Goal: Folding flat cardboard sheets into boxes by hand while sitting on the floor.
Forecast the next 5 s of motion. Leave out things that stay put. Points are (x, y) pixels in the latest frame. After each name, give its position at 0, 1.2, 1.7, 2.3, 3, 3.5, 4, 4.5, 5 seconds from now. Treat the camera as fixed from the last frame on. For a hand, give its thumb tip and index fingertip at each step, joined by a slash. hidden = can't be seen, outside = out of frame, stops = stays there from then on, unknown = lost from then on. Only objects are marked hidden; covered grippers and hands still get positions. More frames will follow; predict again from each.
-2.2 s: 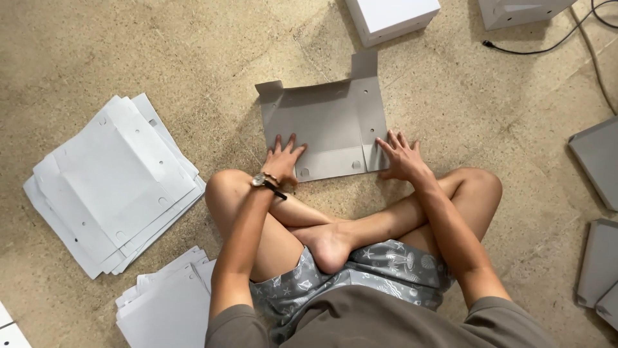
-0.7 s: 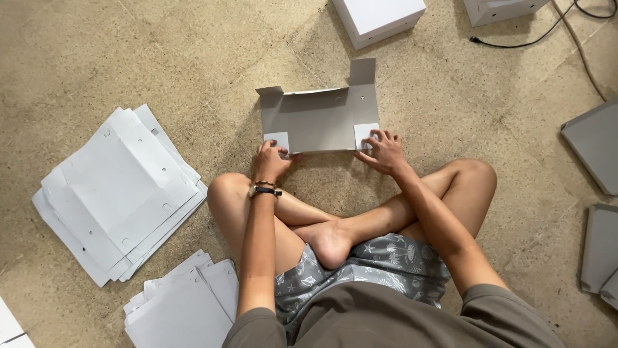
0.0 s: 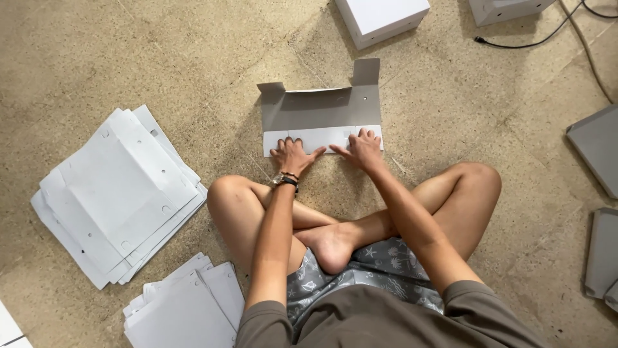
left hand: (325, 146)/(301, 149) (323, 148)/(300, 150) (300, 155)/(302, 155) (295, 141)/(283, 149) (323, 144)/(299, 150) (312, 143)/(297, 156) (301, 148)/(286, 156) (323, 141)/(304, 155) (299, 147)/(292, 150)
right hand: (331, 147)/(352, 148) (340, 155)/(351, 148) (350, 148)/(352, 142) (348, 145)/(369, 148) (331, 148)/(356, 145) (341, 143)/(356, 150) (347, 149)/(364, 151) (333, 145)/(351, 147) (351, 145)/(359, 138)

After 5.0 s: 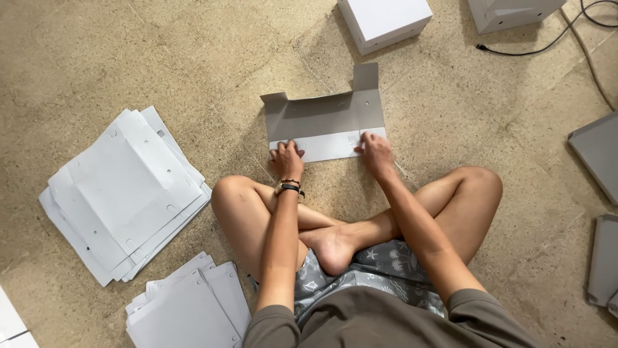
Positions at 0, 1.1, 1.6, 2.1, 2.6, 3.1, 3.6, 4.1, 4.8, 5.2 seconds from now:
left hand: (303, 150)/(296, 153) (326, 154)/(310, 160) (301, 152)/(295, 153) (324, 151)/(304, 158) (316, 162)/(309, 161) (301, 154)/(292, 157) (333, 152)/(313, 161) (309, 157)/(308, 157) (308, 152)/(303, 154) (331, 148)/(312, 160)
right hand: (354, 149)/(362, 143) (335, 155)/(356, 153) (352, 153)/(358, 150) (338, 156)/(361, 154) (337, 154)/(354, 157) (350, 151)/(366, 147) (339, 161)/(356, 152) (348, 148)/(360, 148) (347, 150)/(355, 148) (334, 151)/(355, 155)

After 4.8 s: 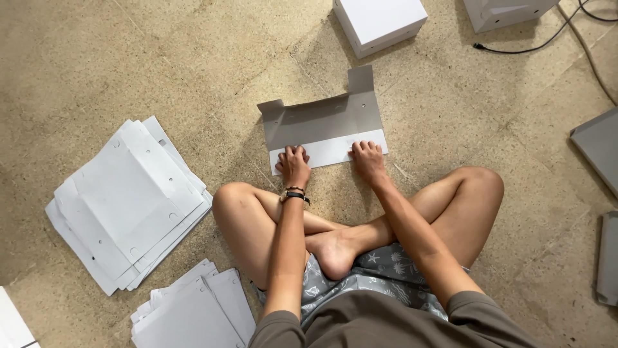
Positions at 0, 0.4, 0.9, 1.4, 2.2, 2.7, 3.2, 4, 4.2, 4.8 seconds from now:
left hand: (308, 156)/(303, 158) (331, 152)/(313, 164) (306, 153)/(298, 159) (324, 155)/(306, 162) (310, 151)/(297, 165) (323, 149)/(310, 165) (301, 153)/(291, 162) (306, 153)/(295, 162) (310, 149)/(302, 162) (301, 152)/(292, 163)
right hand: (347, 153)/(355, 151) (334, 155)/(355, 157) (347, 150)/(358, 151) (335, 156)/(357, 156) (345, 151)/(364, 154) (339, 152)/(359, 156) (351, 147)/(367, 152) (349, 150)/(360, 147) (344, 145)/(357, 151) (343, 151)/(355, 148)

